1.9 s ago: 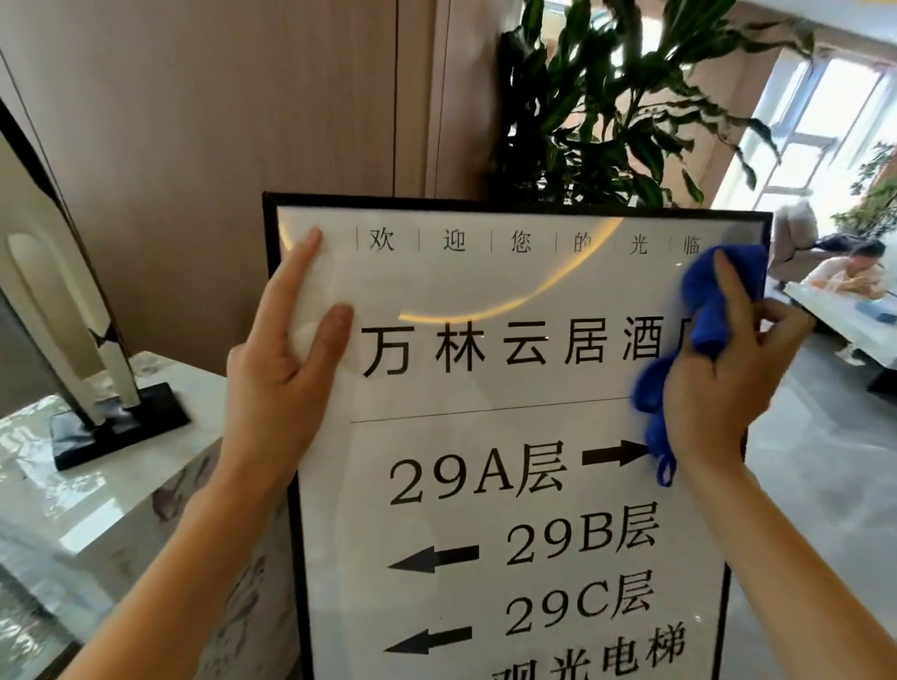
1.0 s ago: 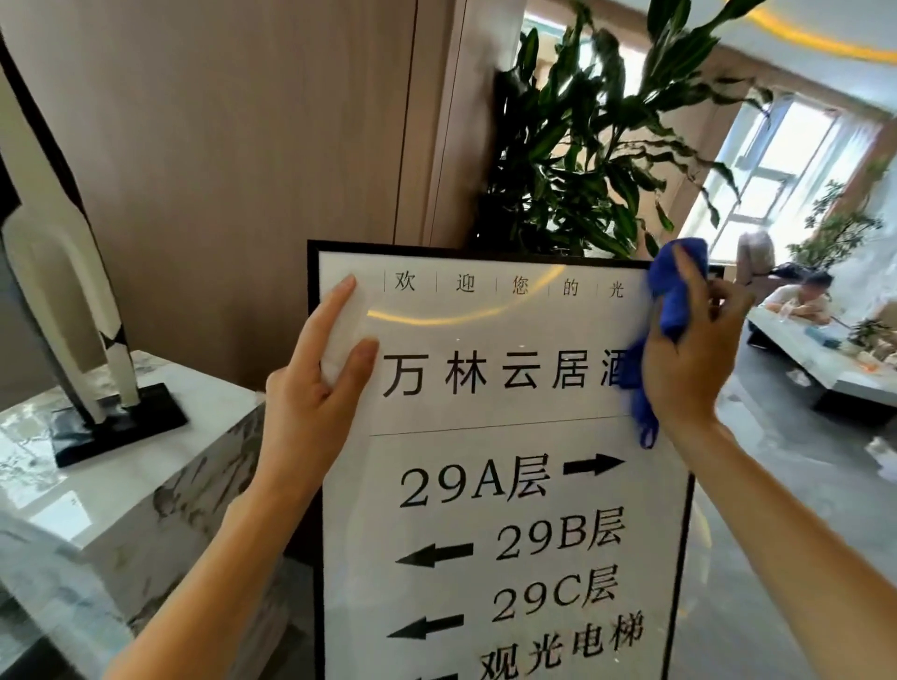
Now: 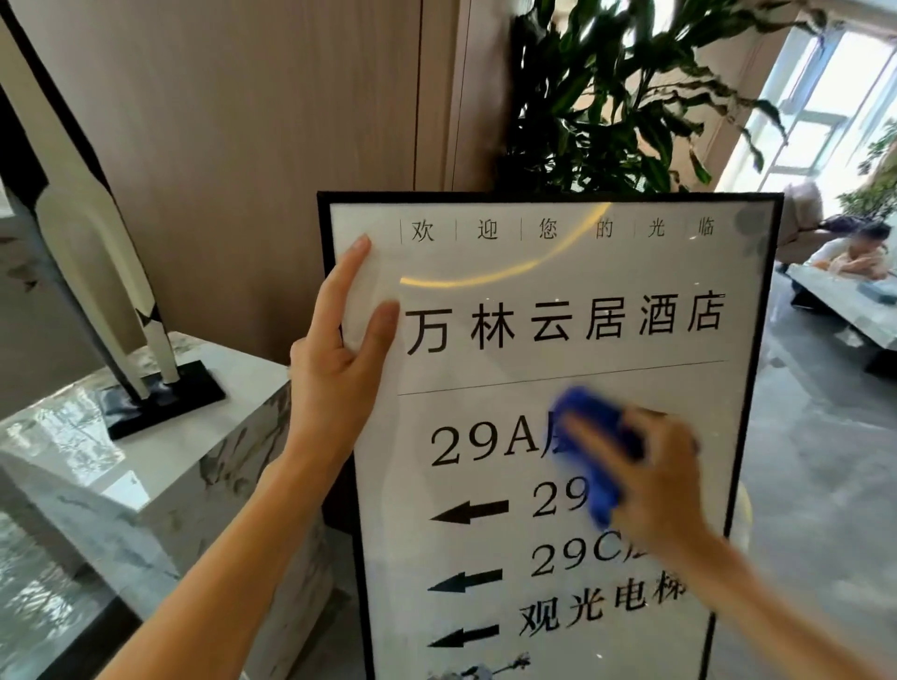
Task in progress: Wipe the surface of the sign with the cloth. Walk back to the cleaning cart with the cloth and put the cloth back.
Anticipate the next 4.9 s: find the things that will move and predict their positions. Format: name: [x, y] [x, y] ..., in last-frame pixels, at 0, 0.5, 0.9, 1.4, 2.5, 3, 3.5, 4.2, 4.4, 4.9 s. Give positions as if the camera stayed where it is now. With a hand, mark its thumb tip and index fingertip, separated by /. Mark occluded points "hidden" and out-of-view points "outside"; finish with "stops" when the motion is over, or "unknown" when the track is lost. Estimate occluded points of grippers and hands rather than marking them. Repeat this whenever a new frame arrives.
blue cleaning cloth: [594, 446] [518, 332] [431, 440] [722, 275] hidden hidden [650, 545] [731, 485] [714, 488] [723, 475]
left hand: [388, 300]/[356, 238] [376, 308]/[345, 248] [384, 309]/[355, 249] [389, 307]/[362, 247] [398, 303]/[372, 235] [352, 419]/[377, 392] [554, 450]/[576, 476] [642, 446]/[631, 379] [612, 444]/[641, 377] [612, 413]/[630, 403]
right hand: [564, 449]/[565, 445] [500, 350]/[539, 274] [424, 464]/[394, 412] [723, 275]/[758, 217] unknown

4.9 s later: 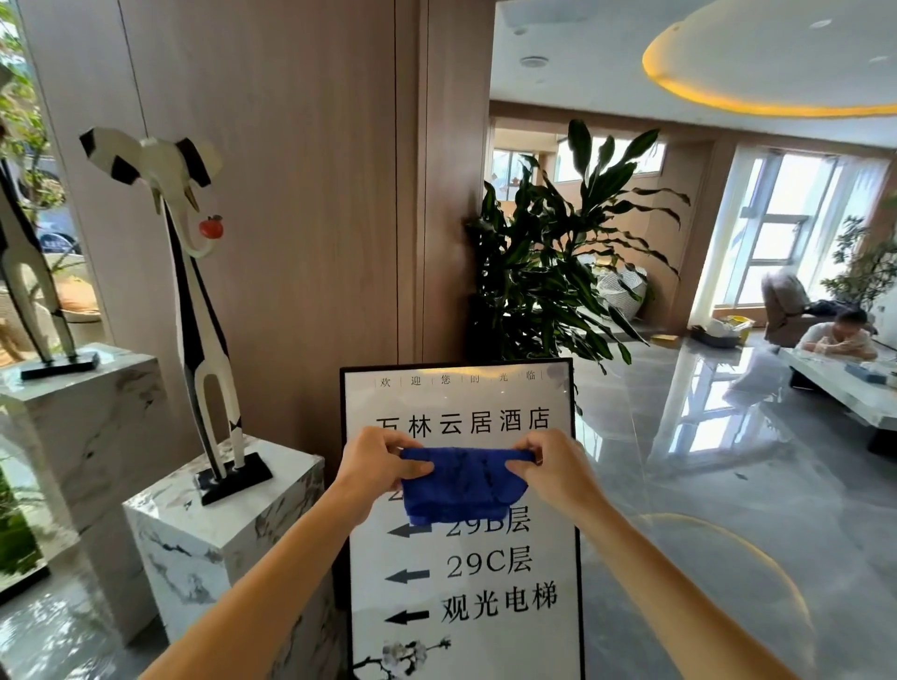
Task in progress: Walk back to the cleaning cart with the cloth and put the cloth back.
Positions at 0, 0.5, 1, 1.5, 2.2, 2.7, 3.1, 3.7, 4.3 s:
blue cleaning cloth: [464, 484] [470, 456] [503, 478] [527, 508] [525, 509] [552, 558] [588, 628] outside outside
left hand: [427, 462]/[427, 457] [424, 435]/[428, 429] [453, 461]/[458, 452] [476, 492]/[483, 479] [481, 486]/[487, 475] [510, 525]/[519, 516] [536, 582]/[546, 569] outside outside
right hand: [506, 461]/[507, 462] [518, 429]/[520, 432] [546, 452]/[547, 461] [575, 477]/[580, 490] [581, 497]/[580, 509] [616, 565]/[614, 575] [660, 637]/[656, 652] outside outside

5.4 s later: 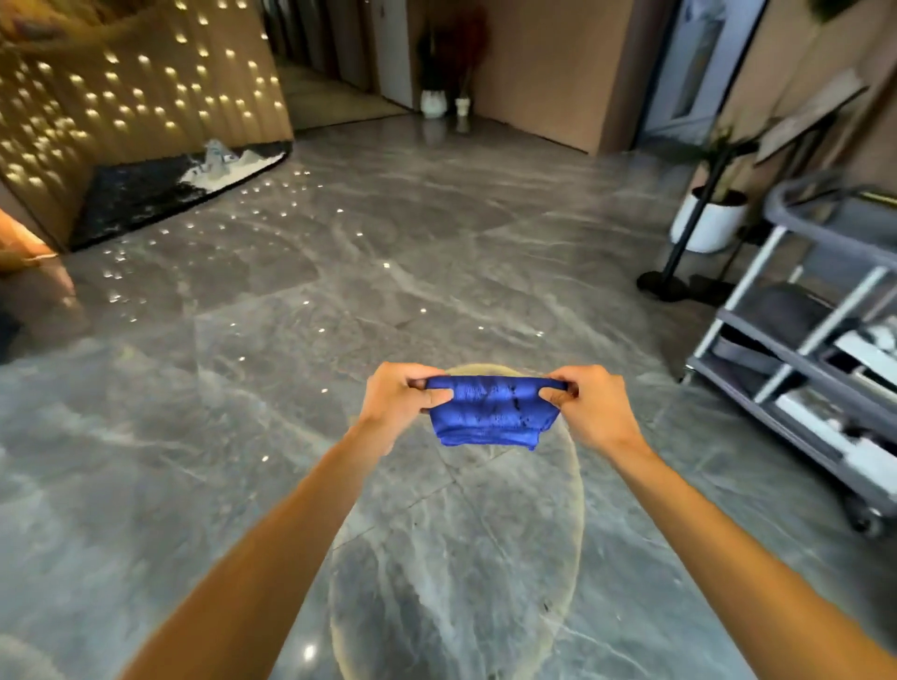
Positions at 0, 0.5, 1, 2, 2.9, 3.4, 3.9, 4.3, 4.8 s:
blue cleaning cloth: [492, 409] [623, 399] [696, 390] outside outside outside outside outside outside
left hand: [447, 400]/[452, 379] [582, 372]/[593, 352] [656, 353]/[674, 338] outside outside outside outside outside outside
right hand: [548, 393]/[540, 392] [693, 404]/[691, 405] [776, 407]/[768, 402] outside outside outside outside outside outside

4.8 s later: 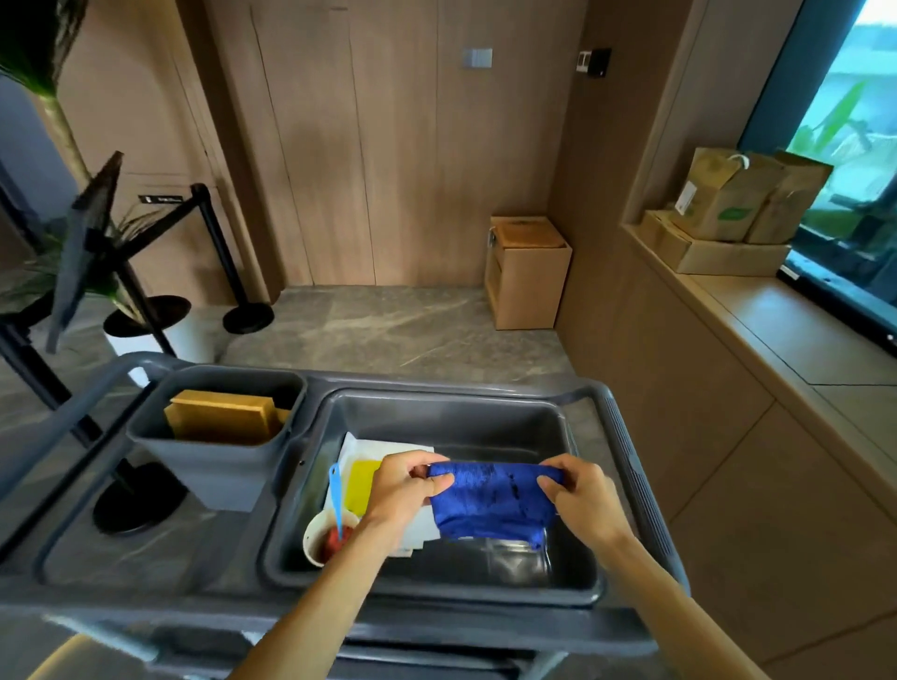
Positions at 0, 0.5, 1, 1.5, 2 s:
blue cleaning cloth: [492, 501] [490, 478] [483, 469] [482, 487] [483, 480]
left hand: [448, 484]/[453, 466] [454, 457]/[463, 441] [449, 476]/[458, 444] [448, 499]/[452, 463] [459, 470]/[461, 452]
right hand: [544, 480]/[535, 471] [531, 471]/[523, 456] [508, 478]/[505, 444] [511, 501]/[508, 469] [505, 471]/[499, 457]

